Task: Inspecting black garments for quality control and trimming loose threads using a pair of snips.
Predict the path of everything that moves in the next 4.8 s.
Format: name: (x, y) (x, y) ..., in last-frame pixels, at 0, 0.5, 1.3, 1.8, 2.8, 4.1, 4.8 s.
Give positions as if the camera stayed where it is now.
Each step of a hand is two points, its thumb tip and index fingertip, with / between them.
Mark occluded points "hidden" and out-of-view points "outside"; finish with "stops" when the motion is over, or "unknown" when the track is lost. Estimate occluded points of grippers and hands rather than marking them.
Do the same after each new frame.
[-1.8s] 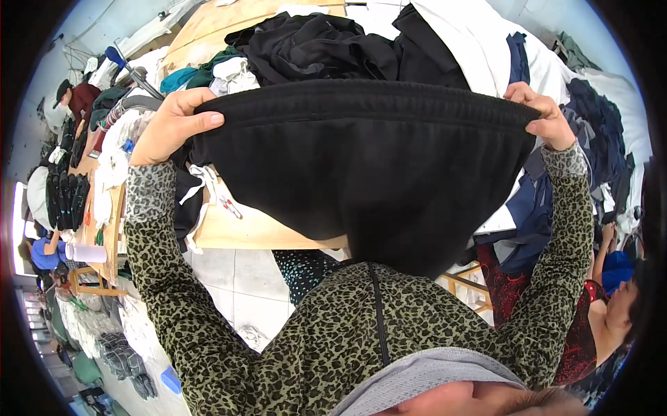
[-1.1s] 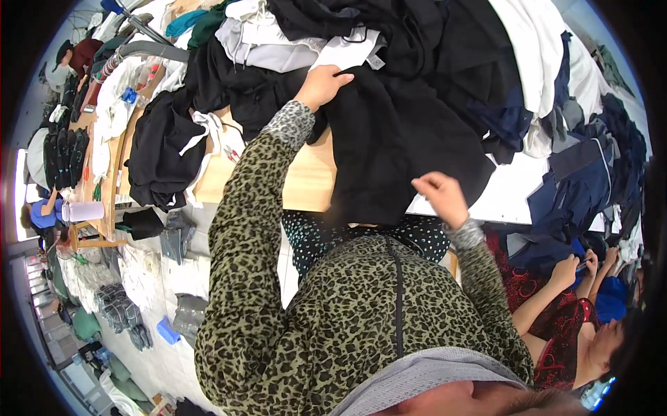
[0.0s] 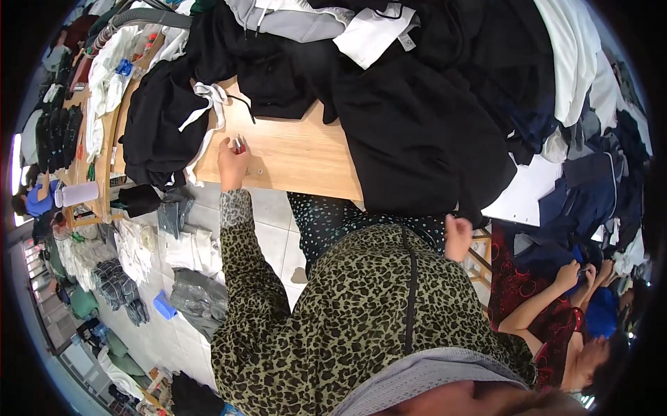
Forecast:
black shorts: (419, 135) (424, 138) (436, 141) (440, 139) (441, 142) (412, 159) (434, 152)
red-handled thread snips: (239, 147) (328, 92) (376, 75) (404, 67) hidden (398, 81) (371, 98)
left hand: (245, 148)/(228, 139) (339, 102)/(330, 85) (388, 68)/(370, 71) (382, 69)/(364, 73) (382, 83)/(372, 84) (382, 87)/(370, 84) (309, 102)/(304, 107)
right hand: (448, 217)/(452, 216) (435, 220)/(443, 231) (467, 201)/(467, 197) (481, 201)/(478, 199) (510, 207)/(506, 200) (497, 160)/(492, 172) (506, 208)/(504, 208)

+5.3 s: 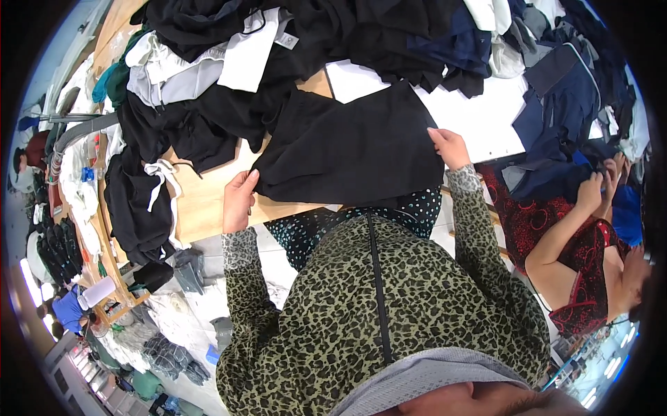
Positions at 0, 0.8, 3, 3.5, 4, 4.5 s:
black shorts: (349, 149) (345, 149) hidden outside stops
black shorts with drawstring: (214, 23) (214, 23) (214, 23) outside hidden (287, 91)
red-handled thread snips: hidden hidden (235, 207) (240, 196) (249, 190) hidden
left hand: (256, 171)/(259, 178) (244, 170)/(248, 176) (246, 187)/(241, 185) (250, 191)/(244, 190) (254, 186)/(247, 185) (332, 213)/(337, 199)
right hand: (429, 130)/(429, 133) (438, 145)/(433, 137) unknown

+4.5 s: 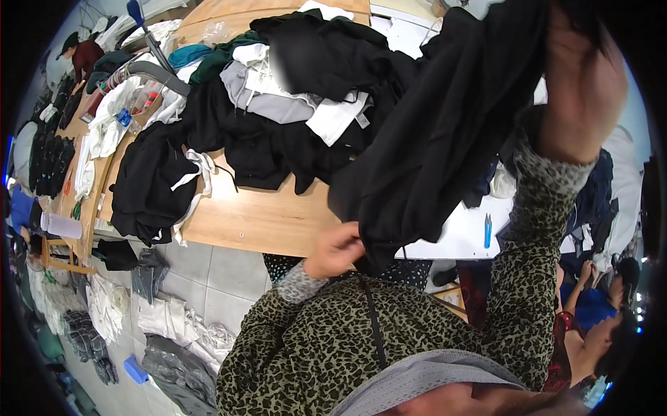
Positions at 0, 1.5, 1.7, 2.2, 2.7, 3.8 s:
black shorts with drawstring: (438, 146) (388, 210) (388, 210) (391, 209) (394, 205) (385, 202)
red-handled thread snips: hidden (346, 220) (294, 179) hidden hidden hidden
left hand: (362, 245)/(371, 234) (339, 223)/(340, 219) (307, 197)/(302, 182) (388, 258)/(391, 247) (385, 239)/(383, 235) (397, 234)/(397, 222)

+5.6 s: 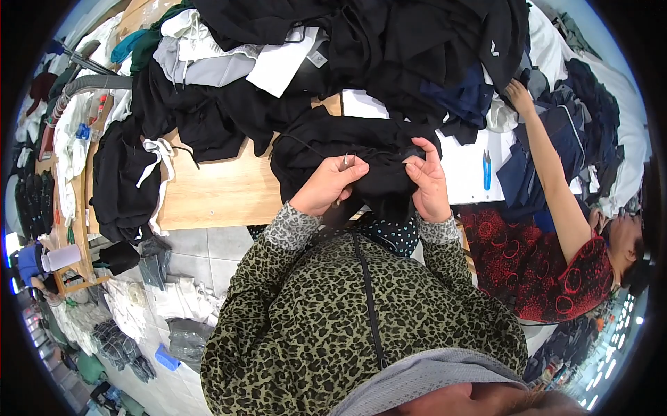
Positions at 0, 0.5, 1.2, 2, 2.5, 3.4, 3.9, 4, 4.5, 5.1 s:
red-handled thread snips: (345, 163) (361, 162) (352, 168) (342, 175) (333, 170) (343, 174) (335, 177) (341, 197) (363, 200) (360, 202)
left hand: (365, 166)/(366, 173) (381, 173)/(376, 176) (384, 180)/(376, 180) (364, 192)/(352, 182) (356, 186)/(355, 167) (369, 180)/(359, 160) (354, 177)/(346, 154) (351, 177)/(350, 158) (366, 182)/(371, 188) (368, 178)/(374, 188)
right hand: (406, 165)/(412, 139) (389, 175)/(386, 181) (375, 190)/(369, 191) (382, 165)/(375, 156) (388, 167)/(381, 150) (376, 173)/(391, 143) (381, 169)/(394, 143) (379, 171)/(393, 144) (376, 175)/(387, 146) (376, 177)/(385, 146)

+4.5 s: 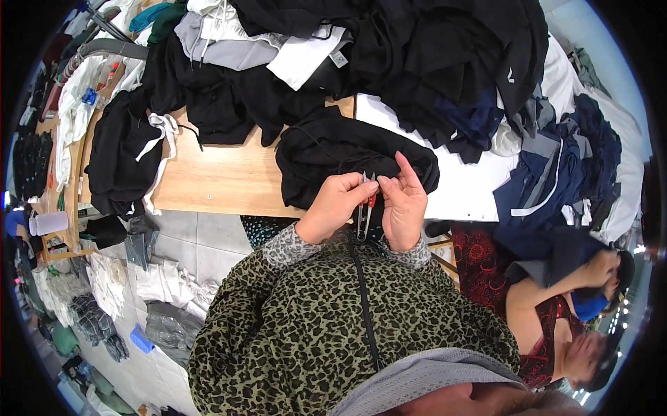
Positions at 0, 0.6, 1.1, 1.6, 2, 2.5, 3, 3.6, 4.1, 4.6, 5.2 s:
red-handled thread snips: (367, 203) (364, 204) (363, 204) (364, 202) (363, 202) (363, 202) (362, 201) (359, 195) (349, 175) (345, 171) (342, 165)
left hand: (372, 185)/(375, 192) (375, 182)/(379, 192) (375, 182)/(379, 193) (374, 181)/(379, 190) (375, 183)/(380, 191) (373, 182)/(380, 190) (372, 182)/(377, 192) (368, 179)/(371, 187) (367, 178)/(364, 167) (358, 177)/(354, 178) (360, 172)/(358, 174)

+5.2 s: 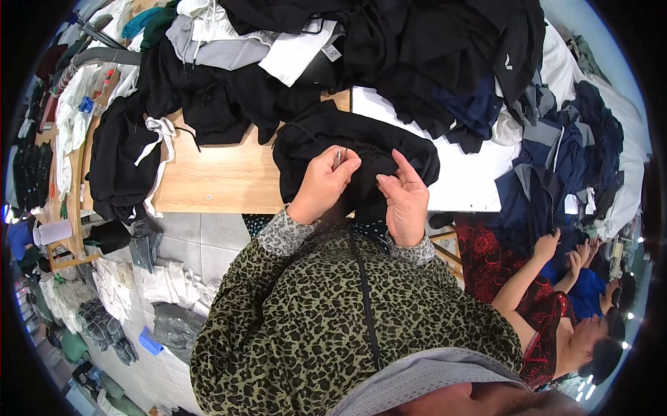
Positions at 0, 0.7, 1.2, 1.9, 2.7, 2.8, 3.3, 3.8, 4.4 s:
red-handled thread snips: (339, 160) (340, 159) (343, 166) (347, 177) (343, 175) (346, 176) (359, 180) (342, 178) hidden
left hand: (358, 166)/(355, 169) (358, 163)/(358, 167) (371, 174)/(369, 166) (366, 173)/(364, 169) (363, 175)/(363, 172) (368, 180)/(367, 175) (364, 175)/(361, 169) (363, 179)/(368, 172) (359, 175)/(361, 178)

